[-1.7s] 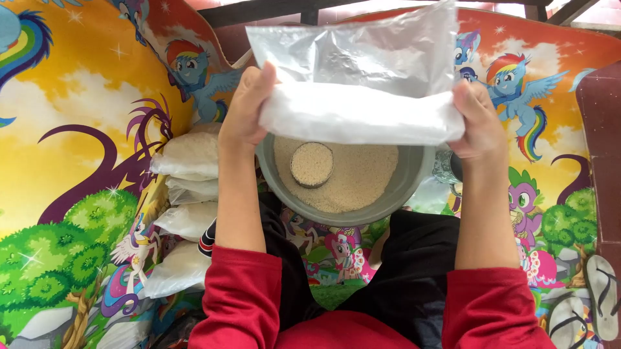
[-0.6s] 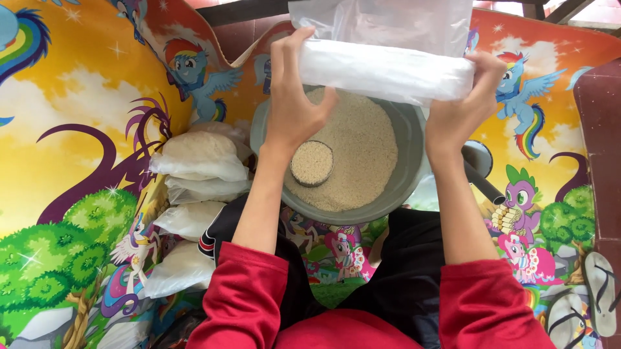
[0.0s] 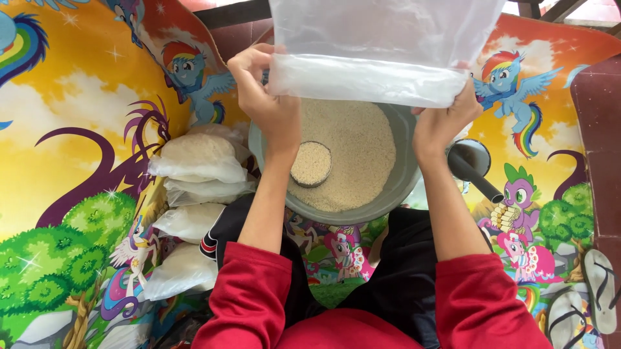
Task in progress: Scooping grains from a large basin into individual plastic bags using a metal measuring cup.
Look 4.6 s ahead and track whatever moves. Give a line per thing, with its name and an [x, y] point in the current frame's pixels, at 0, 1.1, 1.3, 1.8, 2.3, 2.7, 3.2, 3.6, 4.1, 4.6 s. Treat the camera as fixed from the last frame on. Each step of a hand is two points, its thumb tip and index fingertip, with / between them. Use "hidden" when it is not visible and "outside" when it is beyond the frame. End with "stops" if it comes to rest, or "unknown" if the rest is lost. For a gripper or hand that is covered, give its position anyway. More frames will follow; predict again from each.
clear plastic bag: [376, 53] [350, 56] [347, 75] [343, 62] [350, 65] [349, 68] [346, 66] [340, 52] [266, 50] [288, 58]
left hand: [284, 52]/[270, 62] [340, 95]/[341, 73] [308, 93]/[318, 56] [265, 85]/[270, 54] [299, 81]/[296, 35] [293, 78]/[315, 35] [324, 61]/[277, 14] [330, 67]/[293, 41] [233, 77]/[199, 36] [247, 80]/[224, 39]
right hand: [442, 75]/[438, 71] [356, 105]/[362, 83] [378, 95]/[381, 74] [424, 85]/[418, 59] [393, 82]/[394, 73] [388, 86]/[387, 82] [387, 83]/[379, 80] [366, 89]/[364, 79] [343, 156]/[350, 142] [293, 184]/[333, 149]

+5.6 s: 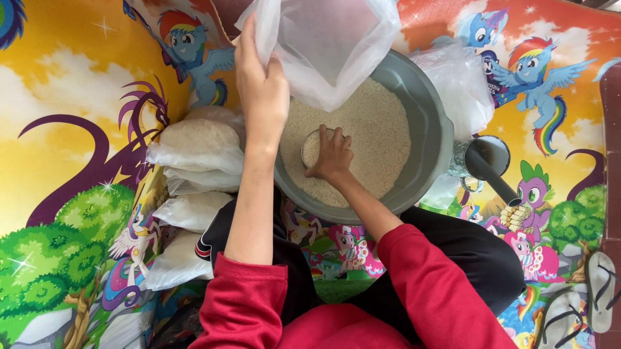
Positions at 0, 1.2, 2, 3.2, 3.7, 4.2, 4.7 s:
clear plastic bag: [325, 47] [335, 64] [334, 64] [344, 82] [343, 82] [347, 84] [350, 82]
metal measuring cup: [319, 152] [352, 153] [357, 149] [364, 148] stops
left hand: [273, 61]/[253, 16] [296, 74]/[280, 42] [294, 74]/[283, 43] [305, 82]/[294, 56] [304, 80]/[294, 55] [307, 82]/[298, 58] [304, 80]/[296, 60]
right hand: [306, 175]/[324, 124] [351, 181]/[345, 131] [375, 129]/[370, 140] [373, 126]/[371, 137] [366, 134]/[365, 142] stops

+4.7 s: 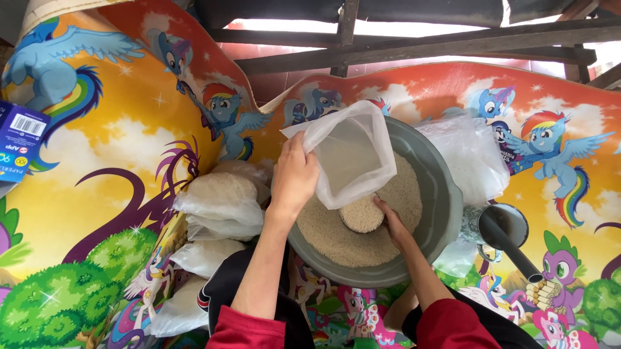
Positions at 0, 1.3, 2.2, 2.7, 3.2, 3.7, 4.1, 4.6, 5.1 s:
clear plastic bag: [349, 153] [360, 167] [340, 134] [323, 125] [324, 119] [325, 118] [340, 126] [353, 168] [366, 177]
metal measuring cup: [362, 212] [443, 202] [384, 186] [368, 187] [368, 174] [372, 174] [381, 176] [422, 179] [441, 180]
left hand: [308, 151]/[303, 133] [322, 166]/[319, 151] [341, 160]/[327, 167] [330, 158]/[327, 165] [328, 160]/[314, 156] [329, 164]/[309, 153] [329, 155]/[319, 148] [322, 179]/[308, 147] [329, 174]/[346, 163]
right hand: [372, 194]/[375, 200] [487, 185]/[463, 178] [420, 168]/[405, 154] [413, 159]/[383, 153] [412, 171]/[388, 155] [422, 165]/[389, 153] [426, 172]/[395, 163] [466, 173]/[438, 162] [487, 174]/[457, 171]

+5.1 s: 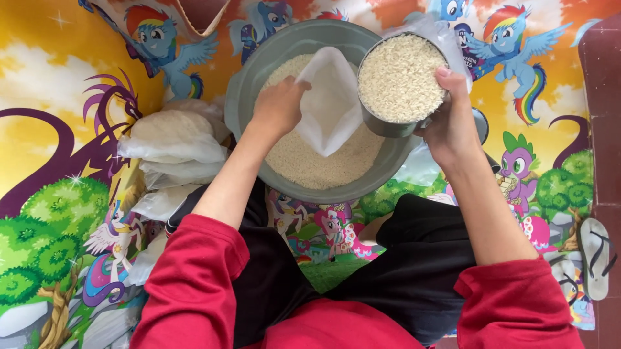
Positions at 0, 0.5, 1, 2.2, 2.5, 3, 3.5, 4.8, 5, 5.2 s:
clear plastic bag: [328, 100] [321, 106] [324, 115] [320, 137] [318, 140] [318, 141] stops
metal measuring cup: [401, 83] [394, 83] [381, 89] [361, 108] [360, 109] [361, 112] [365, 113] [371, 111] stops
left hand: [288, 101]/[306, 88] [282, 111]/[299, 90] [298, 135]/[306, 102] [295, 144]/[302, 125] [291, 147]/[300, 133] [289, 151]/[298, 138] [294, 147]/[300, 142] [292, 153]/[300, 131] stops
right hand: [445, 61]/[418, 75] [435, 73]/[420, 69] [413, 75]/[397, 76] [361, 88]/[389, 92] [356, 92]/[389, 94] [351, 95]/[389, 94] [352, 97]/[390, 95] [350, 100]/[403, 88] [356, 99]/[413, 85] [360, 100]/[415, 85]

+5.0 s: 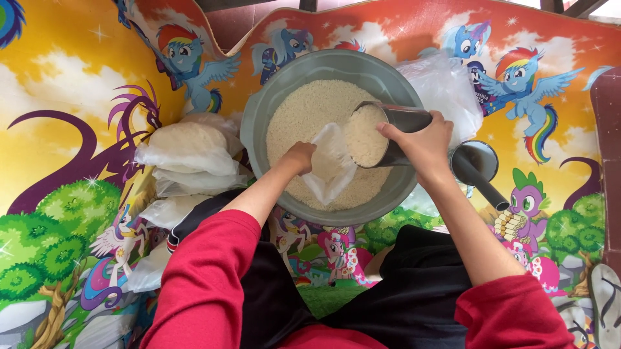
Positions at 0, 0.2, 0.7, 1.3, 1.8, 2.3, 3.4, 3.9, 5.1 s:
metal measuring cup: [386, 134] [386, 134] [386, 134] [384, 134] [385, 132] [384, 131] [381, 126] [381, 123] [382, 118]
right hand: [373, 122]/[427, 113] [376, 124]/[429, 113] [373, 126]/[428, 111] [366, 126]/[425, 107] [366, 128]/[425, 104] [360, 130]/[422, 103] [354, 132]/[419, 97] [352, 131]/[421, 94] [351, 131]/[423, 87]

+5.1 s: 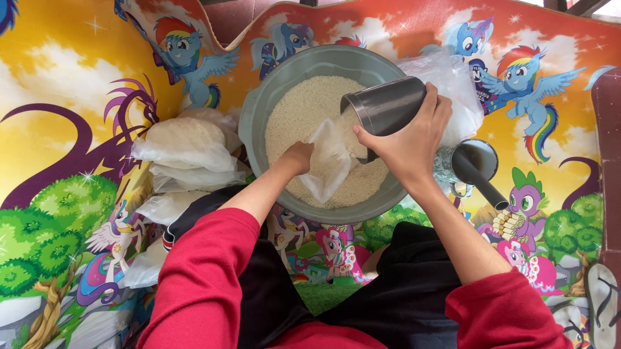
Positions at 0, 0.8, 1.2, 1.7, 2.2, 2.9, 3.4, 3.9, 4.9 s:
metal measuring cup: [384, 112] [384, 111] [383, 110] [380, 109] [375, 107] [368, 108] [366, 108] stops
left hand: [302, 164]/[310, 146] [302, 166]/[309, 148] [301, 167]/[308, 148] [300, 167]/[307, 151] [299, 165]/[305, 151] [299, 164]/[306, 150] [299, 164]/[305, 151] [297, 165]/[303, 153] [298, 163]/[303, 159]
right hand: [352, 125]/[427, 82] [348, 127]/[426, 82] [347, 128]/[426, 81] [346, 129]/[424, 79] [338, 129]/[417, 78] [335, 133]/[411, 77] [334, 135]/[408, 75] stops

